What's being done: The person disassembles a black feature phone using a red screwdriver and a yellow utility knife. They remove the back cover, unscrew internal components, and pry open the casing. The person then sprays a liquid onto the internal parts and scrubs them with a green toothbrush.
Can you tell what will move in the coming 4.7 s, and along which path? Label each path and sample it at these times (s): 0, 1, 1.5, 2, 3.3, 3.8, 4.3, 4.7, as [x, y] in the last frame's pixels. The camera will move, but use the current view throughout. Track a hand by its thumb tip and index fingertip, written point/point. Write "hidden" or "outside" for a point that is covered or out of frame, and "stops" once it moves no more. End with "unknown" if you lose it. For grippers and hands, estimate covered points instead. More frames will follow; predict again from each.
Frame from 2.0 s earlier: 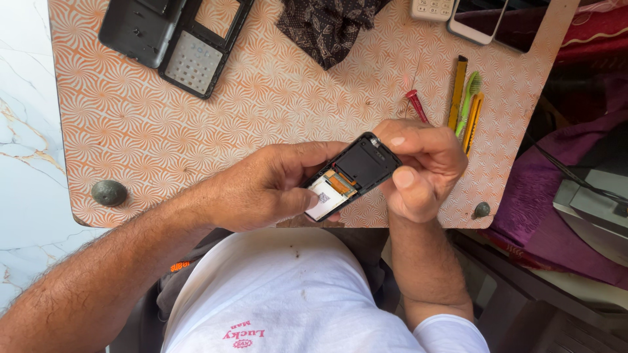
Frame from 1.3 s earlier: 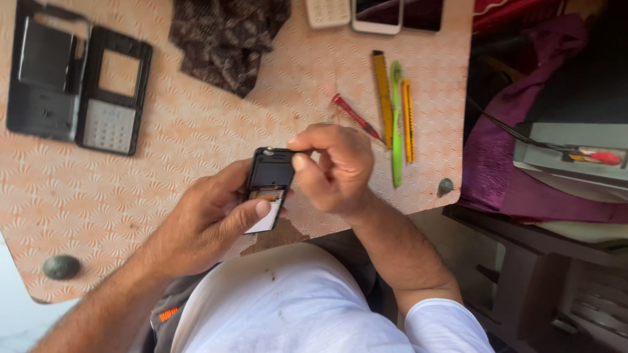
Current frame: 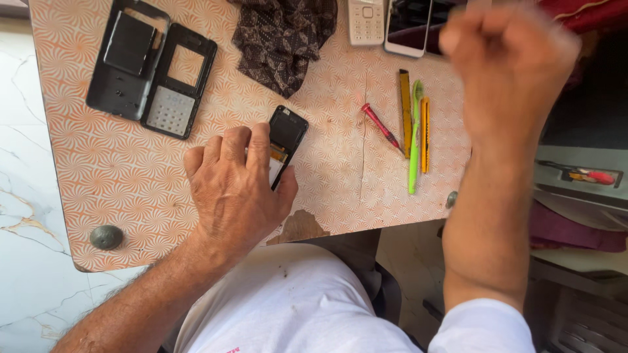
black feature phone body: [281, 145] [284, 154] [285, 150] [286, 153] [281, 155] [278, 158] [267, 168] [271, 160]
dark patterned cloth: [283, 41] hidden hidden hidden hidden hidden hidden outside
green toothbrush: [415, 137] [415, 137] [415, 137] [415, 137] [395, 131] stops
left hand: [287, 171]/[262, 122] [297, 178]/[271, 129] [297, 174]/[274, 127] [301, 177]/[277, 129] [268, 172]/[265, 144] [269, 172]/[267, 160] [269, 177]/[211, 130] [336, 201]/[297, 129]

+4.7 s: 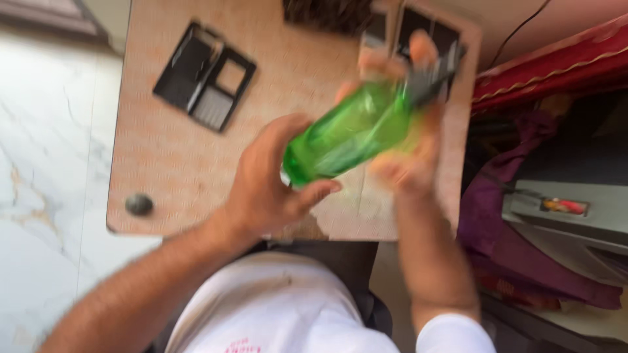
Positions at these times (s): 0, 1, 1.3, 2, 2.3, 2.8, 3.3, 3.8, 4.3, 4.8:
black feature phone body: [287, 154] [291, 154] [298, 157] [310, 166] [311, 169] stops
green spray bottle: [361, 126] [380, 212] [363, 217] [342, 205] [341, 206] stops
left hand: [339, 188]/[311, 127] [297, 181]/[275, 155] [295, 173]/[295, 155] [302, 171]/[311, 164] [305, 174]/[313, 166] [304, 174]/[311, 170] [297, 176]/[311, 167] stops
right hand: [380, 170]/[409, 60] [423, 213]/[379, 126] [343, 240]/[397, 158] [319, 222]/[338, 163] [319, 218]/[334, 164] stops

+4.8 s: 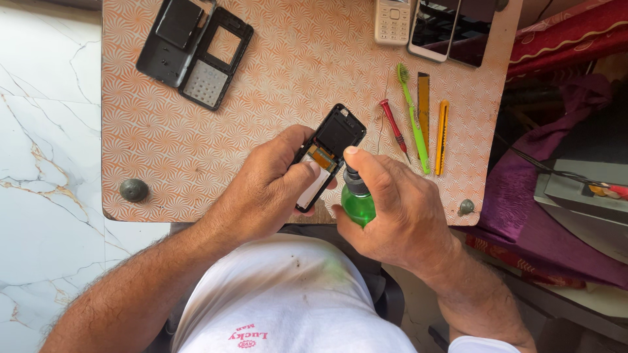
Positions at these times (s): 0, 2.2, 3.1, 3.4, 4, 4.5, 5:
black feature phone body: [326, 156] [303, 143] [312, 135] [309, 131] [310, 146] stops
green toothbrush: [414, 119] [414, 119] [355, 172] [349, 157] [351, 159] [352, 154] [367, 175]
left hand: [311, 163]/[330, 150] [296, 154]/[310, 137] [303, 152]/[316, 124] [300, 153]/[311, 122] [311, 162]/[319, 125] [314, 168]/[324, 124] [315, 166]/[322, 120]
right hand: [338, 203]/[353, 152] [416, 23]/[431, 28] [385, 178]/[376, 165] [370, 170]/[361, 154] [362, 165]/[364, 149] [358, 166]/[359, 150] [376, 176]/[379, 163]

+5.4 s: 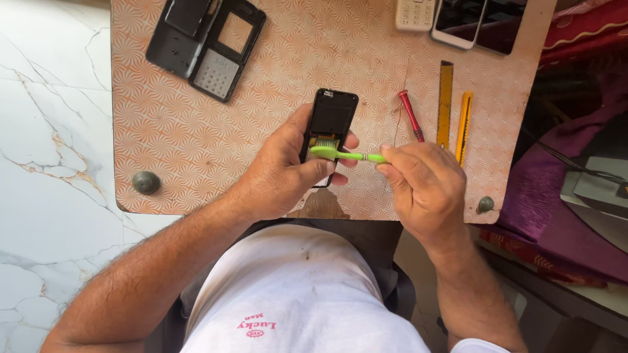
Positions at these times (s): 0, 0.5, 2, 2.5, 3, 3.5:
green toothbrush: [369, 157] [368, 158] [385, 158] [398, 157] [380, 168] [391, 158]
left hand: [330, 163]/[340, 110] [333, 162]/[345, 111] [338, 164]/[350, 115] [339, 168]/[353, 117] [332, 166]/[347, 116] [331, 166]/[346, 118]
right hand: [382, 163]/[389, 149] [382, 162]/[386, 148] [388, 167]/[392, 153] [410, 162]/[417, 151] [397, 176]/[398, 167] [399, 166]/[404, 159]

